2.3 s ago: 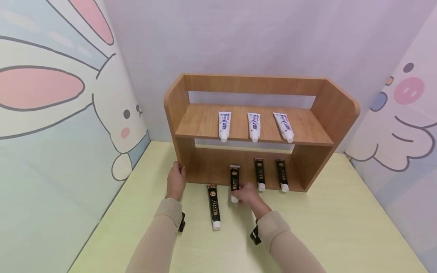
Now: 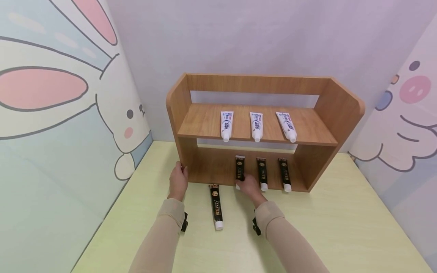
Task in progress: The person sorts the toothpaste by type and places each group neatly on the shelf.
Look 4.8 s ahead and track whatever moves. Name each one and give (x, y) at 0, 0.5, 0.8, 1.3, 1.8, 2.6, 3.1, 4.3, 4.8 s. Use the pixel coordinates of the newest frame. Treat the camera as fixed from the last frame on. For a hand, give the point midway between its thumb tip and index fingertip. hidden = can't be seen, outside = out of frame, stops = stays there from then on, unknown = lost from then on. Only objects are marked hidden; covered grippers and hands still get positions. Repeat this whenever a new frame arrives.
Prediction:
right hand: (241, 179) (242, 179) (243, 178) (239, 178) (233, 183) (221, 194) (217, 202) (217, 214) (218, 215)

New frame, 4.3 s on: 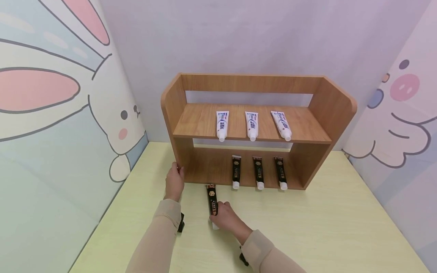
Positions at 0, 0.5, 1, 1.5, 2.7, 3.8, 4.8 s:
black toothpaste tube with white cap: (213, 206) (214, 206) (214, 206) (215, 205) (214, 187) (214, 173) (212, 171)
right hand: (214, 213) (215, 214) (216, 213) (216, 212) (213, 193) (214, 178) (212, 176)

